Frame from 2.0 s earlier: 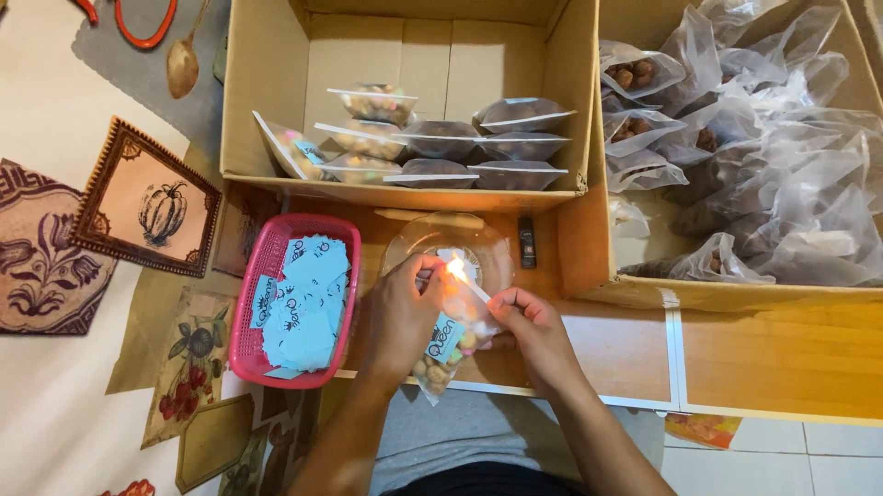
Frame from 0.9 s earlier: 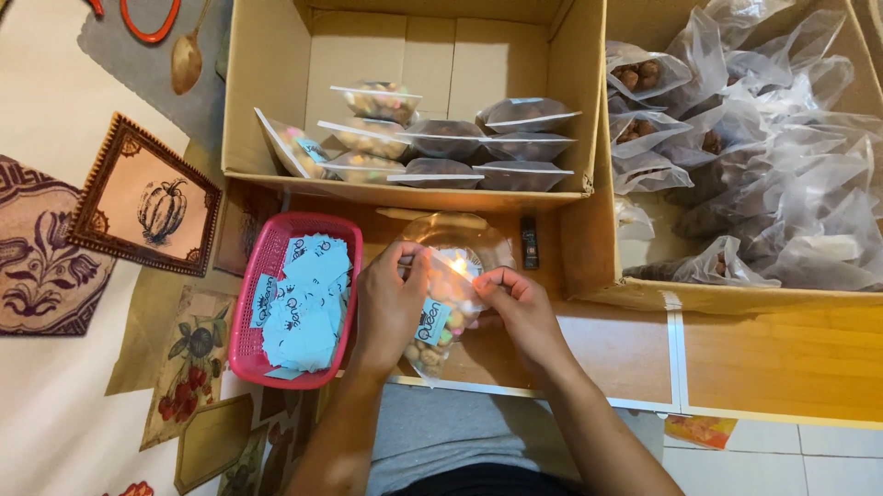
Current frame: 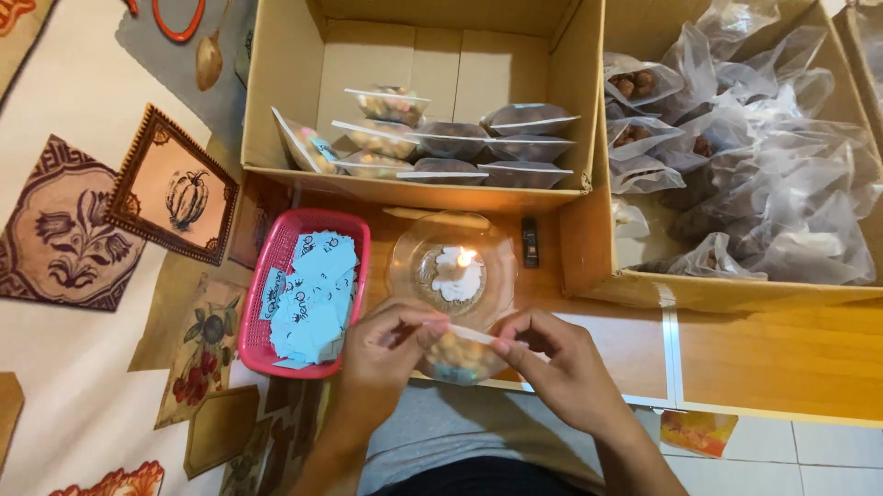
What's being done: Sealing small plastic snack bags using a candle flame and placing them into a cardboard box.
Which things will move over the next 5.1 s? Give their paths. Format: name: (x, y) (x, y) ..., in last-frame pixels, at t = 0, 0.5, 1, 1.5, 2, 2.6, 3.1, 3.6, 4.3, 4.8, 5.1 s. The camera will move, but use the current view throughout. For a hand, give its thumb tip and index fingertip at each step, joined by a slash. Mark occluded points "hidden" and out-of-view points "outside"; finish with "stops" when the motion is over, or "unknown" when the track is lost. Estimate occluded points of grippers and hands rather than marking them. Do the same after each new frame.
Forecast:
clear bag of colorful snacks with blue label: (459, 355) (485, 384) (490, 380) (481, 375) (487, 340) (494, 311) (489, 305) (479, 315) (480, 311) (490, 299) (480, 314)
left hand: (441, 330)/(447, 324) (478, 385)/(483, 379) (495, 384)/(498, 377) (465, 365)/(476, 349) (458, 326)/(467, 316) (463, 293)/(461, 307) (454, 288)/(455, 298) (446, 301)/(447, 313) (446, 295)/(447, 306) (457, 278)/(456, 289) (445, 300)/(443, 312)
right hand: (495, 342)/(498, 349) (493, 384)/(492, 380) (508, 377)/(506, 373) (518, 349)/(526, 344) (513, 296)/(508, 299) (495, 254)/(491, 255) (491, 248)/(489, 249) (479, 258)/(477, 263) (484, 251)/(484, 258) (496, 240)/(495, 245) (478, 258)/(476, 265)

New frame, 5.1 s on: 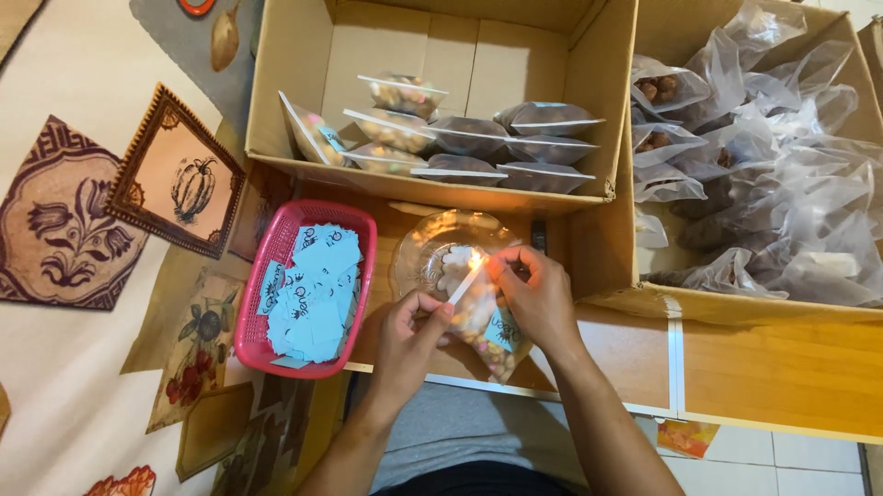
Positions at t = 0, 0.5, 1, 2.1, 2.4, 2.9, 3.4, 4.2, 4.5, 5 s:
clear bag of colorful snacks with blue label: (491, 320) (493, 364) (519, 410) (543, 411) (573, 425) (633, 445) (689, 453) (722, 465) (642, 435) (527, 390)
left hand: (456, 304)/(452, 316) (474, 355)/(479, 343) (504, 404)/(510, 399) (537, 416)/(539, 403) (540, 401)/(585, 400) (603, 424)/(628, 395) (653, 428)/(691, 392) (661, 438)/(707, 420) (586, 425)/(600, 386) (497, 379)/(503, 369)
right hand: (490, 261)/(488, 269) (517, 326)/(515, 332) (538, 406)/(537, 397) (563, 411)/(555, 401) (586, 415)/(580, 414) (653, 436)/(657, 434) (768, 475)/(716, 418) (763, 452)/(763, 462) (707, 458)/(691, 449) (563, 363)/(567, 354)

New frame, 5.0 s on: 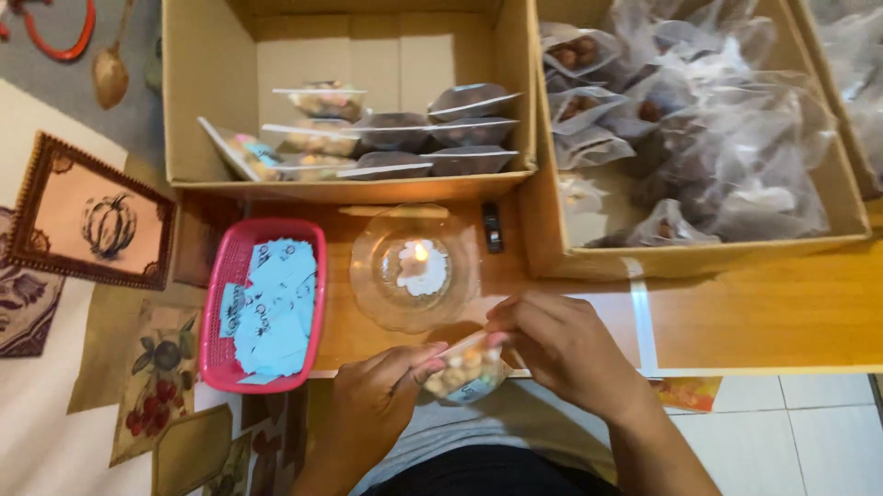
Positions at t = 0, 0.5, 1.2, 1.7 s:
clear bag of colorful snacks with blue label: (462, 372) (438, 332) (441, 303) (432, 298)
left hand: (432, 366)/(443, 355) (408, 318)/(417, 319) (397, 300)/(401, 311) (384, 298)/(385, 312)
right hand: (491, 340)/(495, 330) (451, 289)/(446, 294) (439, 249)/(439, 260) (427, 242)/(426, 253)

